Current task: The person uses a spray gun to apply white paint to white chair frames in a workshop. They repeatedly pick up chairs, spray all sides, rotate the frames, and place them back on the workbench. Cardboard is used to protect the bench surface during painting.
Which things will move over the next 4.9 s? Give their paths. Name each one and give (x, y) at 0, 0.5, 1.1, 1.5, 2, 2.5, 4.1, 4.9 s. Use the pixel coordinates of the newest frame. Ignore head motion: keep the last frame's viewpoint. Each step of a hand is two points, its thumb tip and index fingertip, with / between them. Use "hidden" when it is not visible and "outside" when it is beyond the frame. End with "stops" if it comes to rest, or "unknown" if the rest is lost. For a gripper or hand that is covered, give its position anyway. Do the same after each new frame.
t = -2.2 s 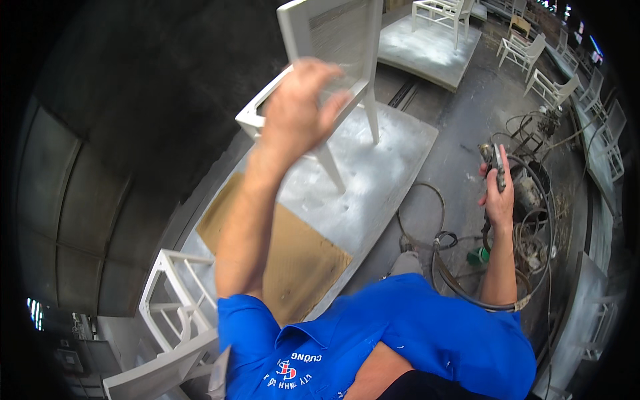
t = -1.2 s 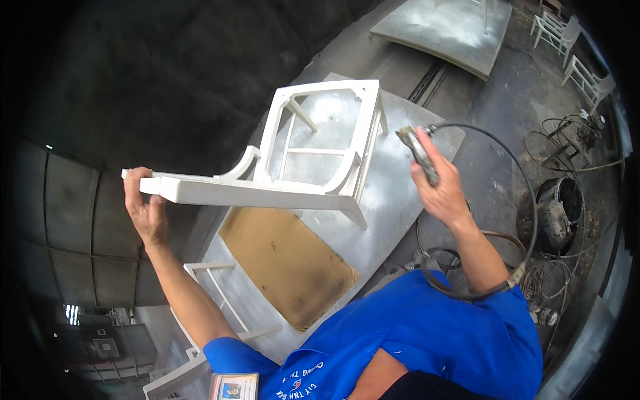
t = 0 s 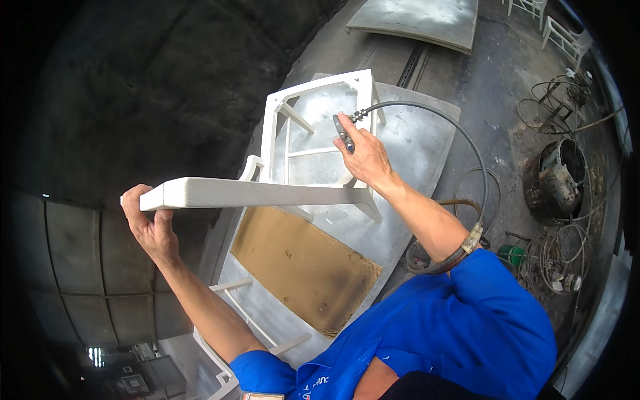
white chair frame with cane back: (288, 175) (293, 166) (302, 134) (307, 137) (303, 137) (296, 147) hidden hidden
metal spray gun: (344, 132) (341, 130) (346, 102) (344, 120) (349, 124) (380, 55) (393, 147) (366, 123)
black spray hose: (473, 236) (487, 213) (487, 90) (475, 78) (475, 81) (502, 70) (475, 287) (455, 271)
left hand: (169, 207)/(150, 190) (150, 208)/(148, 178) (179, 198)/(175, 203) (171, 221)/(173, 219) (169, 220)/(171, 220) (160, 245)/(147, 217) unknown
right hand: (334, 143)/(338, 116) (333, 141)/(332, 111) (351, 105)/(335, 93) (353, 112)/(331, 104) (354, 115)/(333, 105) (385, 55)/(371, 39) (377, 159)/(392, 124) (353, 132)/(368, 101)

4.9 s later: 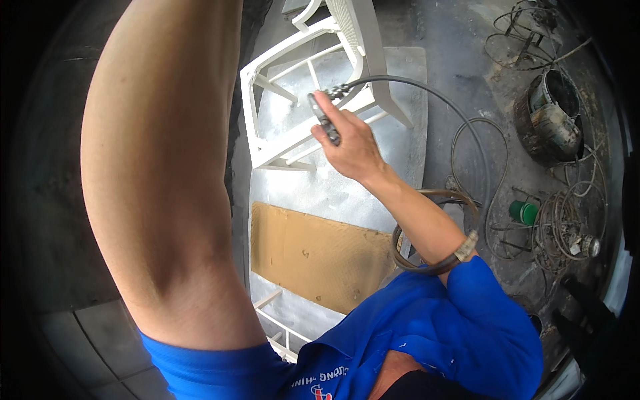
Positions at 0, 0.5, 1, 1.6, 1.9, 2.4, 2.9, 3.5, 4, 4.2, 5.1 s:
white chair frame with cane back: hidden (325, 60) (336, 83) (346, 106) (310, 183) (324, 294) (336, 282) (305, 275) (306, 267) stops
metal spray gun: (325, 115) (479, 151) (462, 140) hidden hidden hidden hidden hidden hidden hidden (501, 153)
black spray hose: (466, 246) (586, 257) (540, 91) (509, 90) (543, 92) (504, 274) (476, 275) (352, 366) (466, 299) (528, 259) (597, 180)
right hand: (312, 132)/(316, 94) (473, 179)/(467, 126) (459, 100)/(443, 71) (423, 96)/(409, 86) (432, 94)/(404, 86) (377, 257)/(377, 237) (353, 266)/(357, 244) (268, 302)/(244, 265) (332, 217)/(320, 187) (366, 200)/(349, 165) (483, 140)/(482, 140)

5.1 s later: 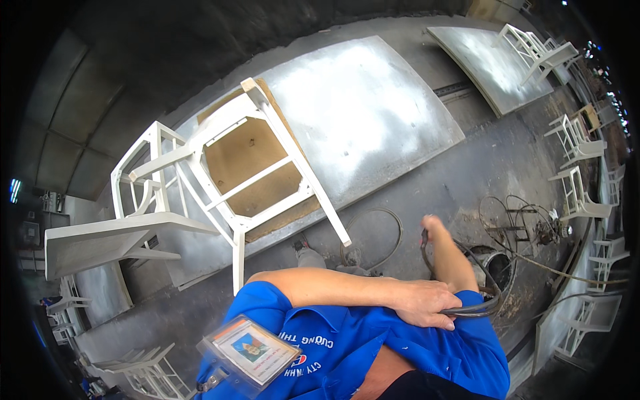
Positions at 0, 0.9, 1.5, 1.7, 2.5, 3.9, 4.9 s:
metal spray gun: (425, 238) hidden (175, 18) (184, 56) (208, 95) (183, 75) (253, 164)
black spray hose: (480, 308) (363, 207) (214, 156) (227, 147) (240, 139) (261, 254) (376, 350)
left hand: (449, 330)/(447, 318) (298, 253)/(298, 243) (242, 242)/(241, 230) (233, 243)/(232, 232) (224, 229)/(220, 224) (273, 253)/(271, 242) (297, 328)/(296, 323)

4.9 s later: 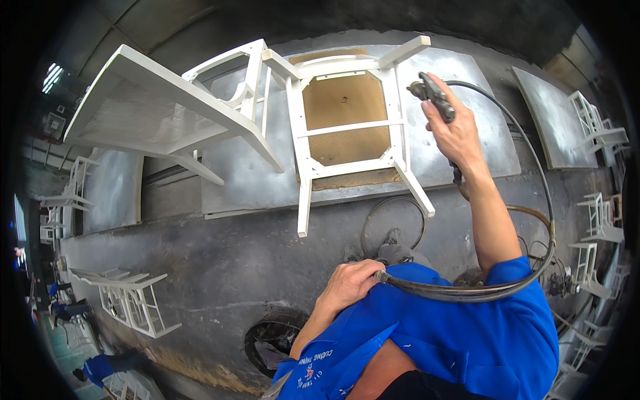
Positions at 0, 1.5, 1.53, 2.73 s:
metal spray gun: (432, 96) (491, 159) (490, 158) (482, 140)
black spray hose: (485, 292) (556, 223) (555, 223) (551, 217)
left hand: (380, 276)/(383, 268) (518, 240)/(518, 228) (519, 240)/(519, 228) (509, 240)/(508, 229)
right hand: (424, 104)/(426, 77) (492, 164)/(484, 148) (492, 165)/(483, 149) (483, 146)/(475, 130)

